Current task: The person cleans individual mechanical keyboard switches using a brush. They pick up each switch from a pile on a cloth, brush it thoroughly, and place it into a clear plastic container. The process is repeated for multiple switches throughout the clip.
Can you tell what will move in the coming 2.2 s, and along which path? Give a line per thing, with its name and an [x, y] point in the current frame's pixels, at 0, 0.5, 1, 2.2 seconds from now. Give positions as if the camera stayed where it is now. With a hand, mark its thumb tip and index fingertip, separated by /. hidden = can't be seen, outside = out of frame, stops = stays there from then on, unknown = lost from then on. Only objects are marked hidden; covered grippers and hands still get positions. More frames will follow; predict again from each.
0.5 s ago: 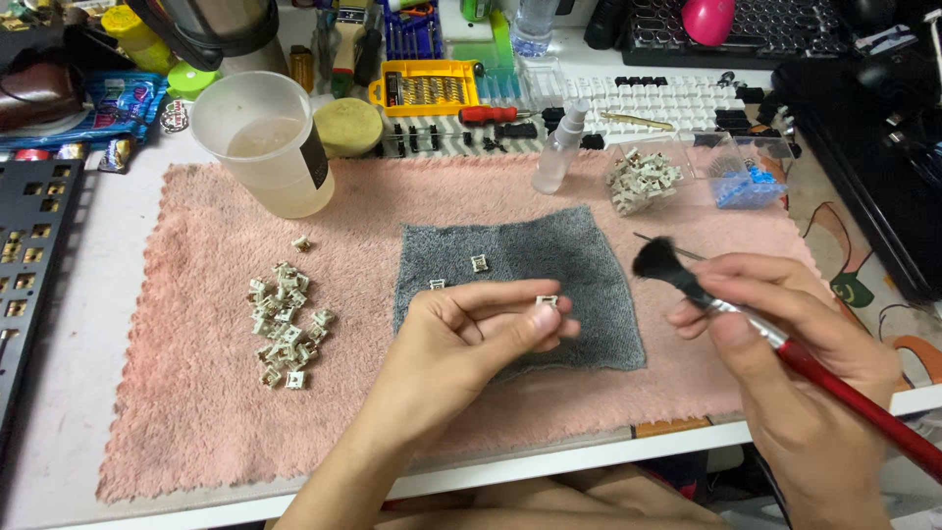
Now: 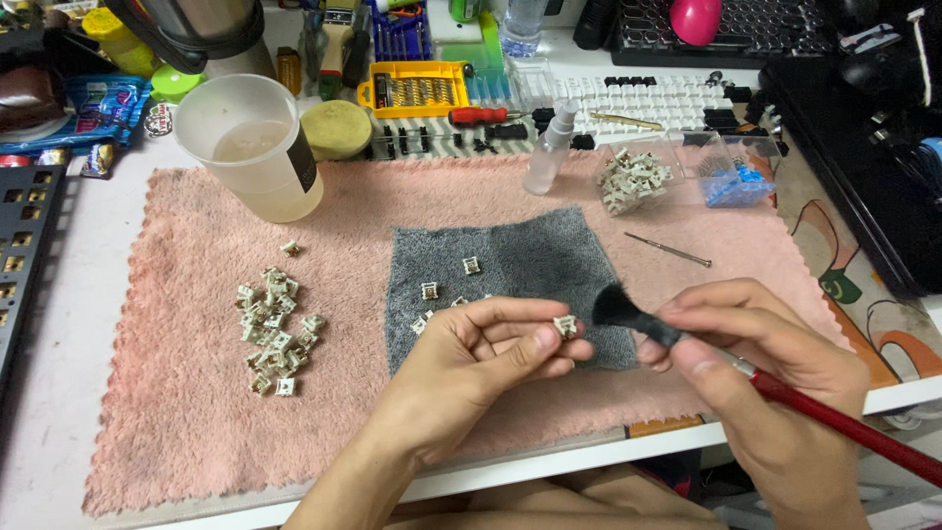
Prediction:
red-handled brush with black bristles: [765, 383] [755, 410] [756, 405] [764, 372]
left hand: [554, 342]/[569, 316] [568, 351]/[575, 331] [571, 355]/[574, 336] [563, 349]/[565, 330]
right hand: [680, 345]/[667, 321] [649, 364]/[635, 346] [641, 360]/[623, 344] [627, 333]/[612, 323]

